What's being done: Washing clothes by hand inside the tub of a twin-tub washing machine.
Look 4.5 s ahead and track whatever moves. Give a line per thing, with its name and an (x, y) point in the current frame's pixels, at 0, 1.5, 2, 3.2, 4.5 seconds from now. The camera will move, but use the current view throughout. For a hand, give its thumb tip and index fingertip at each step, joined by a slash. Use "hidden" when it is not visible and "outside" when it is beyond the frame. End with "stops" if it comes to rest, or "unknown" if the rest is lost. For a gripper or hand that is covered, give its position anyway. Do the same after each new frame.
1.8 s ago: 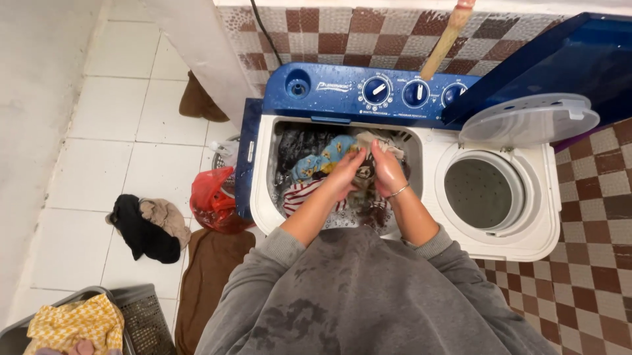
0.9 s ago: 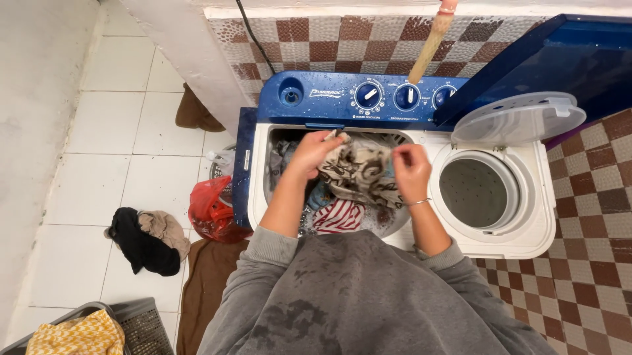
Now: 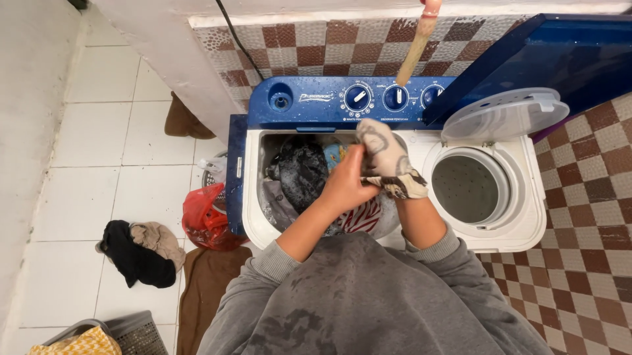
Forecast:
cream cloth with dark cartoon print: (389, 163) (385, 166) (373, 168) (322, 149) (320, 166)
red and white striped garment: (362, 216) hidden hidden (374, 191) (352, 202)
left hand: (381, 183)/(367, 152) (378, 185)/(373, 174) (377, 189)/(381, 183) (276, 134)/(279, 121) (286, 130)/(293, 133)
right hand: (359, 141)/(365, 145) (379, 140)/(366, 143) (366, 142)/(356, 148) (360, 177)/(376, 149) (361, 163)/(364, 160)

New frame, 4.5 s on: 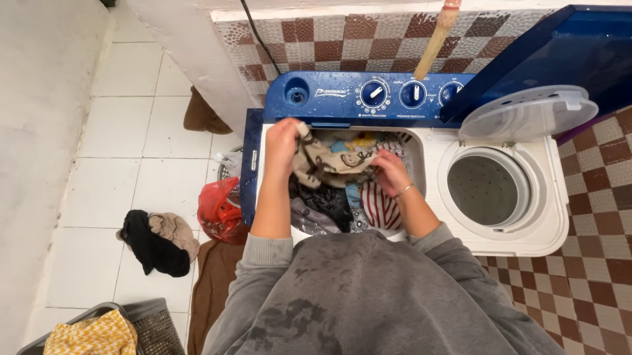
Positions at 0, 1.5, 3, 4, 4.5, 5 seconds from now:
cream cloth with dark cartoon print: (331, 161) (314, 145) (366, 214) stops
red and white striped garment: (380, 202) (380, 202) (319, 141) (359, 166) (361, 168) (360, 174)
left hand: (297, 124)/(304, 127) (241, 146)/(246, 141) (330, 126)/(334, 118) (355, 169)/(337, 162) (345, 159)/(350, 149) (341, 146)/(343, 147)
right hand: (371, 159)/(375, 155) (394, 136)/(386, 135) (333, 181)/(328, 169) (386, 167)/(390, 154) (367, 180)/(376, 160) (384, 159)/(386, 163)

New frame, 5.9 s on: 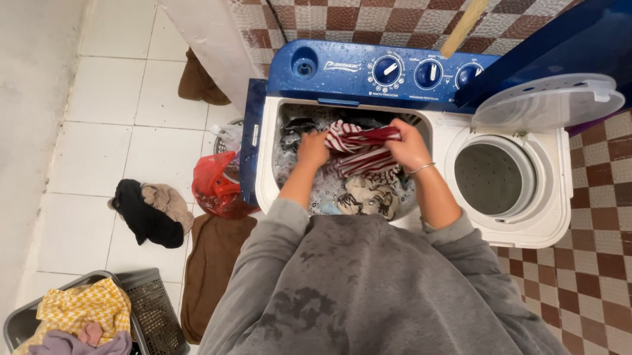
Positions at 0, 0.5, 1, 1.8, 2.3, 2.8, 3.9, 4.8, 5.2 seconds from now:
red and white striped garment: (362, 146) (400, 86) (367, 159) (367, 155) (363, 162) (371, 156) (362, 152) stops
left hand: (322, 147)/(328, 130) (315, 114)/(319, 94) (336, 144)/(325, 136) (363, 145)/(356, 141) (314, 176)/(313, 167) (348, 146)/(344, 137) (338, 139)/(345, 127) (334, 121)/(339, 116) (360, 145)/(357, 127)
right hand: (386, 143)/(385, 139) (472, 56)/(495, 51) (397, 119)/(404, 106) (382, 146)/(384, 140) (434, 136)/(430, 131) (385, 180)/(385, 174) (394, 127)/(407, 110) (381, 134)/(390, 117) (382, 138)/(376, 134)

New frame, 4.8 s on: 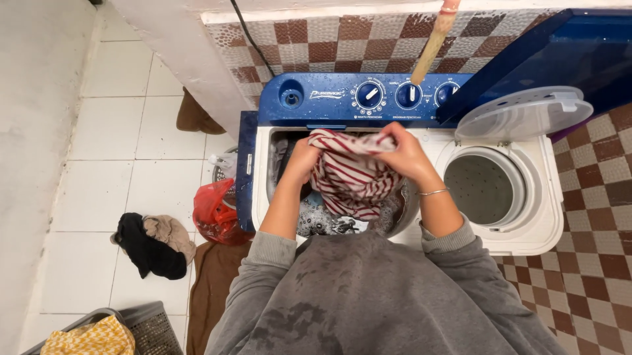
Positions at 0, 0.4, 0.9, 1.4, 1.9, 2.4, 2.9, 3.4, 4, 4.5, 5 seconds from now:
left hand: (325, 143)/(330, 138) (350, 164)/(346, 147) (338, 149)/(344, 145) (342, 160)/(337, 147) (355, 164)/(354, 154) (349, 152)/(349, 145) (342, 157)/(336, 142) (361, 162)/(361, 150) (344, 154)/(346, 143) (342, 159)/(334, 144) (347, 164)/(350, 151)
right hand: (369, 153)/(377, 136) (372, 156)/(366, 152) (369, 165)/(372, 150) (366, 159)/(360, 150) (375, 154)/(371, 146) (360, 161)/(371, 151) (368, 156)/(367, 140) (374, 155)/(378, 146) (359, 161)/(365, 155) (363, 157)/(358, 146) (363, 158)/(367, 152)

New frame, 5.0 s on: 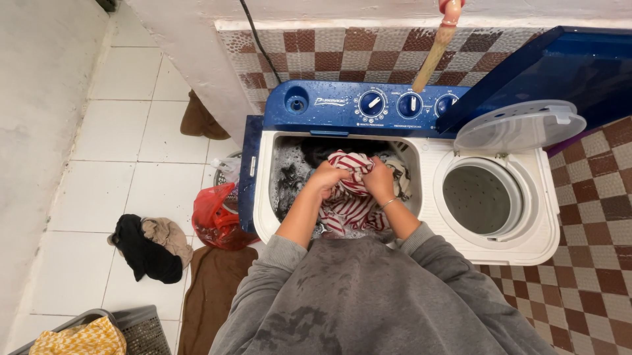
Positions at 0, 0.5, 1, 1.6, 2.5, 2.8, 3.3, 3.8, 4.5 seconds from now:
red and white striped garment: (353, 187) (350, 181) (348, 184) (344, 177) (353, 182) (352, 173) (358, 148) (355, 162) (355, 172)
left hand: (348, 173)/(351, 160) (345, 161)/(349, 159) (349, 162)/(344, 155) (276, 130)/(274, 125) (347, 194)/(342, 190) (340, 154)/(347, 148) (308, 136)/(307, 124) (295, 151)/(293, 147) (314, 153)/(324, 155)
right hand: (363, 168)/(367, 162) (361, 170)/(346, 159) (364, 178)/(350, 167) (397, 162)/(406, 161) (345, 217)/(351, 202) (345, 184)/(344, 174) (414, 110)/(412, 106) (415, 127)/(414, 126) (351, 178)/(351, 175)

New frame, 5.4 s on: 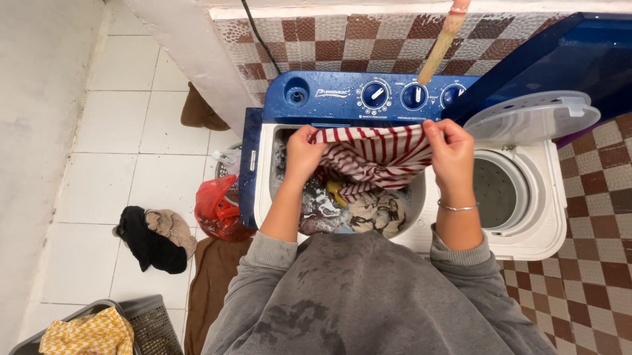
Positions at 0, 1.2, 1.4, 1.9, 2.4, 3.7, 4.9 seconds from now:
red and white striped garment: (373, 153) (346, 151) (358, 149) (341, 152) (351, 156) (362, 165) (340, 162)
left hand: (325, 140)/(325, 137) (344, 145)/(337, 119) (357, 163)/(348, 126) (364, 152)/(361, 123) (357, 146)/(350, 120) (368, 167)/(362, 135) (374, 174)/(369, 138)
right hand: (424, 124)/(423, 137) (379, 142)/(375, 138) (387, 137)/(377, 138) (346, 171)/(341, 163) (359, 161)/(354, 152) (375, 152)/(371, 134) (354, 181)/(348, 167)

